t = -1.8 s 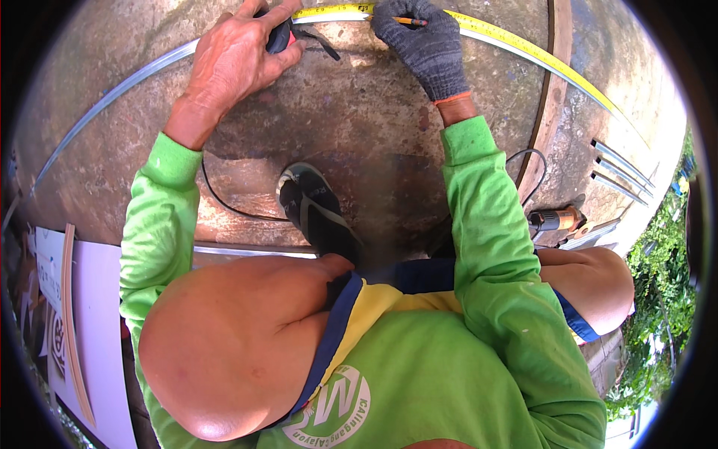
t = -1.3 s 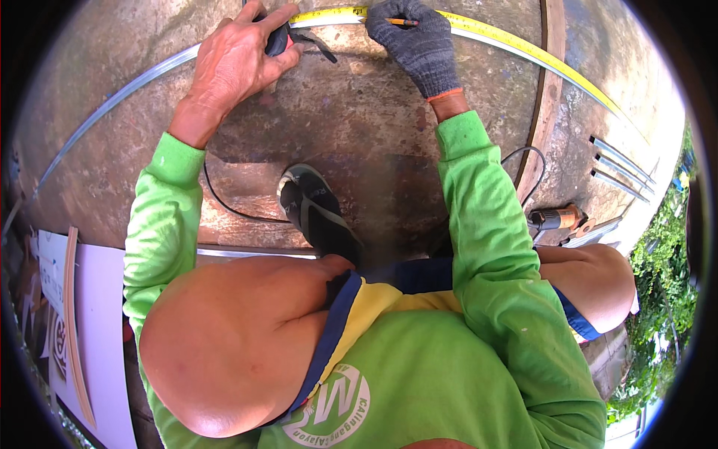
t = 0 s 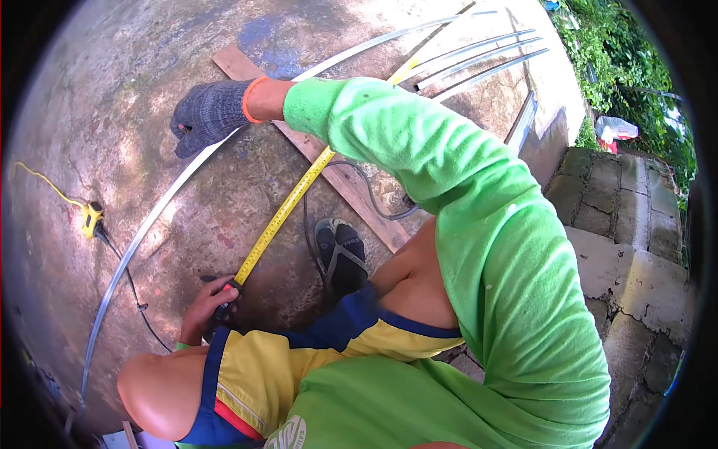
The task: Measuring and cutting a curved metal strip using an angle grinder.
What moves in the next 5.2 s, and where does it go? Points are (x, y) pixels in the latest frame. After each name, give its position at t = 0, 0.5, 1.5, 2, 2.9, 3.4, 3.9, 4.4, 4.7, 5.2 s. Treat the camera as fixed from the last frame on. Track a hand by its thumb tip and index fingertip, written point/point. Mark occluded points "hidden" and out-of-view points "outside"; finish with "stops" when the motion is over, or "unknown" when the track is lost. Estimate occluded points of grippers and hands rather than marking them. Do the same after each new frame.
red and black tape measure with yellow blade: (226, 299) (212, 284) (194, 268) (116, 281) (114, 277) (158, 300) (144, 355) (139, 383) (157, 375) (137, 372)
short orange pencil: (183, 128) (189, 77) (114, 263) (258, 116) (279, 71) (267, 84) hidden hidden hidden hidden
long silver metal strip: (186, 175) (186, 175) (186, 175) (193, 164) (186, 178) (174, 195) (165, 206) (141, 239) (133, 250) (141, 243)
left hand: (234, 289)/(238, 278) (223, 286)/(223, 263) (183, 259)/(203, 231) (110, 296)/(112, 238) (110, 291)/(110, 242) (160, 287)/(163, 283) (166, 347)/(167, 337) (167, 390)/(163, 374) (152, 363)/(154, 361) (134, 353)/(139, 372)
right hand: (178, 158)/(191, 138) (173, 109)/(199, 93) (129, 304)/(124, 264) (252, 127)/(259, 126) (269, 87)/(272, 94) (258, 100)/(268, 103) (239, 117)/(258, 114) (211, 146)/(214, 141) (202, 167)/(195, 158) (199, 171)/(194, 167)

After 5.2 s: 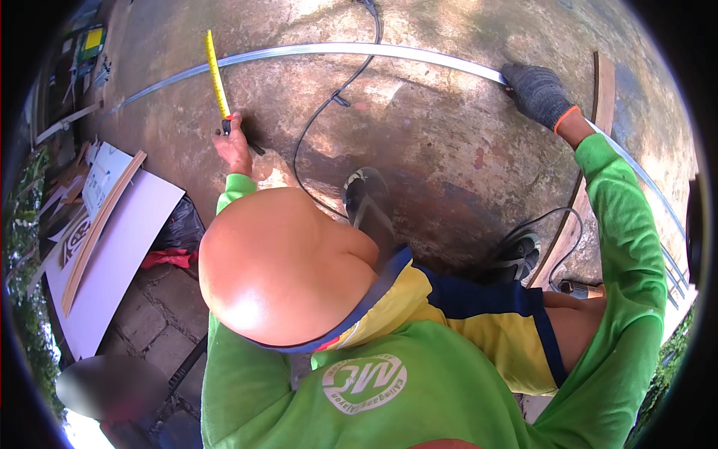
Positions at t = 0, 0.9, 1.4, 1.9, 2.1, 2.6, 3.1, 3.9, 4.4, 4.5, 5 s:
red and black tape measure with yellow blade: (228, 128) (252, 150) hidden hidden hidden hidden (295, 155) stops
short orange pencil: hidden hidden hidden (605, 270) (575, 277) (538, 299) hidden hidden (600, 207) (594, 199) (608, 211)
long silver metal strip: (381, 49) (353, 47) (466, 77) (479, 71) (482, 71) (516, 88) (522, 105) (516, 106) stops
steel try square: (571, 320) (571, 320) (571, 320) (571, 320) (571, 320) (571, 320) (578, 341) (601, 190) (600, 194) (599, 193) (607, 191)
left hand: (244, 110)/(223, 128) (272, 144)/(236, 142) (339, 71)/(339, 45) (386, 59)/(391, 46) (370, 56)/(375, 44) (443, 73)/(447, 61) (462, 85)/(475, 74) (534, 81)/(541, 68) (546, 180)/(570, 170) (554, 190)/(581, 180) (569, 193)/(589, 183)
right hand: (516, 90)/(514, 81) (535, 100)/(530, 91) (592, 141)/(594, 132) (597, 254)/(589, 259) (567, 265)/(564, 268) (542, 294)/(540, 293) (552, 274)/(558, 274) (571, 209)/(579, 189) (579, 185)/(588, 193) (583, 185)/(587, 194) (597, 191)/(592, 196)

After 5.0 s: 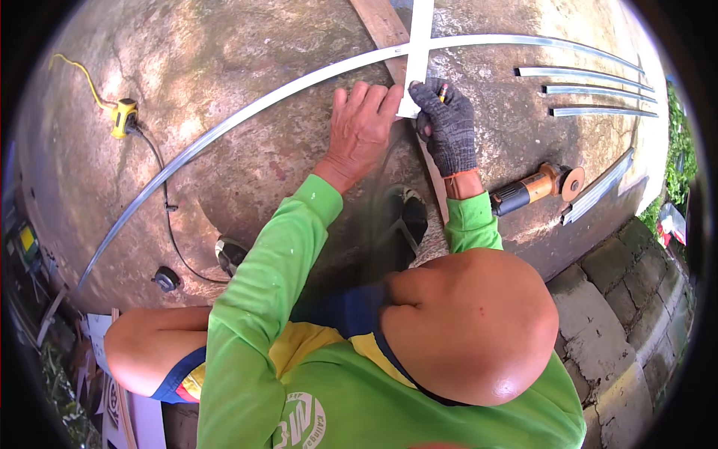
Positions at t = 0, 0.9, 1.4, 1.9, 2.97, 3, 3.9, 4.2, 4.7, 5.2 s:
short orange pencil: (443, 93) (343, 79) (342, 80) (342, 80) (364, 84) (355, 80) (345, 78) (324, 75) (340, 68) (356, 61)
long silver metal strip: (297, 85) (297, 85) (243, 113) (241, 114) (242, 112) (241, 112) (244, 108) stops
steel try square: (414, 79) (306, 86) (307, 91) (308, 91) (313, 87) stops
left hand: (384, 119)/(393, 90) (309, 116)/(304, 66) (307, 110)/(309, 73) (307, 111)/(310, 73) (301, 111)/(307, 74) stops
right hand: (409, 88)/(409, 97) (323, 89)/(321, 95) (325, 85)/(325, 97) (327, 83)/(325, 92) (377, 60)/(368, 80) (365, 63)/(358, 77) (344, 88)/(343, 77) (332, 75)/(329, 68) (333, 81)/(335, 81) (329, 85)/(333, 81)

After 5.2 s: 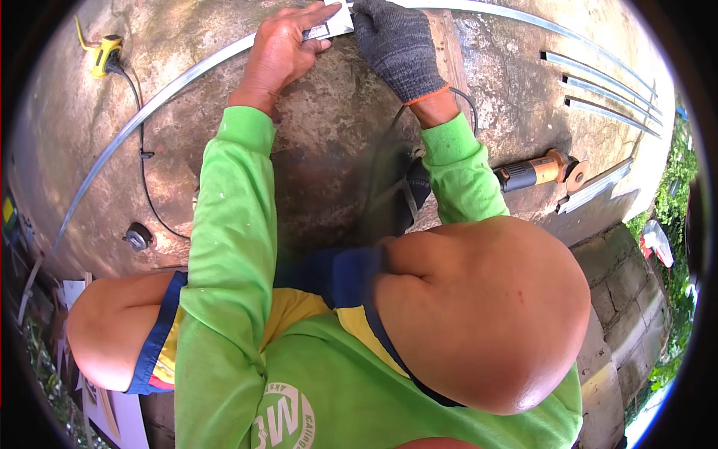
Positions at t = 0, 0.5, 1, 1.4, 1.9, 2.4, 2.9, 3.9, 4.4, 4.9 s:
short orange pencil: (395, 4) (412, 3) hidden hidden hidden hidden (354, 58) stops
long silver metal strip: (249, 42) (347, 10) (331, 14) (314, 6) (344, 7) (347, 10) (353, 16) stops
steel try square: (340, 20) (314, 11) (297, 6) (286, 14) (323, 15) (328, 14) (335, 16) stops
left hand: (320, 43)/(332, 5) (305, 34)/(296, 17) (296, 31)/(278, 18) (294, 18)/(287, 1) (307, 45)/(301, 23) (317, 46)/(306, 19) (317, 58)/(327, 17) stops
right hand: (358, 23)/(362, 20) (414, 23)/(410, 8) (368, 16)/(364, 2) (417, 249)/(419, 235) (353, 75)/(344, 76) (345, 35)/(341, 48) (356, 32)/(346, 41) stops

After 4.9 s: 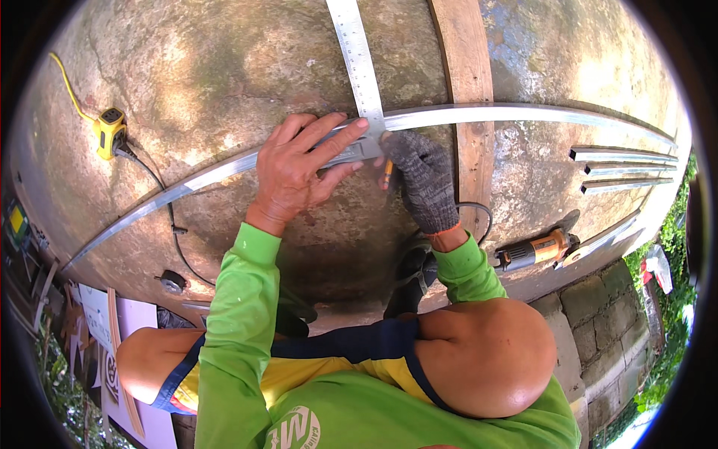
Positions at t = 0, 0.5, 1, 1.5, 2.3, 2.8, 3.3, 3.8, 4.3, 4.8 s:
short orange pencil: (388, 173) (425, 155) (397, 130) (419, 150) (364, 173) (366, 176) (369, 173) (370, 173) (377, 175) (406, 131)
right hand: (393, 141)/(379, 143) (423, 171)/(425, 154) (406, 143)/(408, 131) (414, 180)/(407, 159) (372, 146)/(365, 155) (374, 148)/(364, 154) (385, 147)/(373, 150) (386, 146)/(374, 148) (392, 152)/(381, 150) (414, 151)/(415, 132)

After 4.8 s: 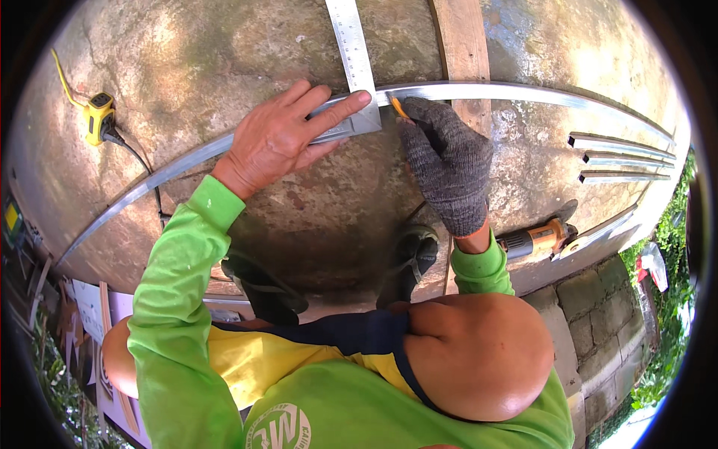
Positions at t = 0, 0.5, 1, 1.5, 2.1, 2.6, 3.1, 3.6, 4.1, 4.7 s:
short orange pencil: (398, 108) (386, 104) (400, 127) (386, 112) (447, 112) (414, 67) (416, 48) (409, 122) (408, 130) (405, 129)
long silver metal strip: (385, 95) (386, 92) (386, 95) (386, 95) (385, 90) (358, 78) (361, 83) (391, 90) (383, 99) (386, 102)
steel try square: (363, 89) (363, 86) (363, 87) (365, 88) (360, 83) (320, 77) (330, 88) (370, 96) (363, 102) (366, 100)
right hand: (406, 129)/(408, 110) (392, 122)/(396, 102) (407, 143)/(406, 129) (394, 126)/(390, 107) (453, 125)/(449, 103) (422, 72)/(411, 51) (419, 67)/(421, 53) (377, 125)/(371, 133) stops

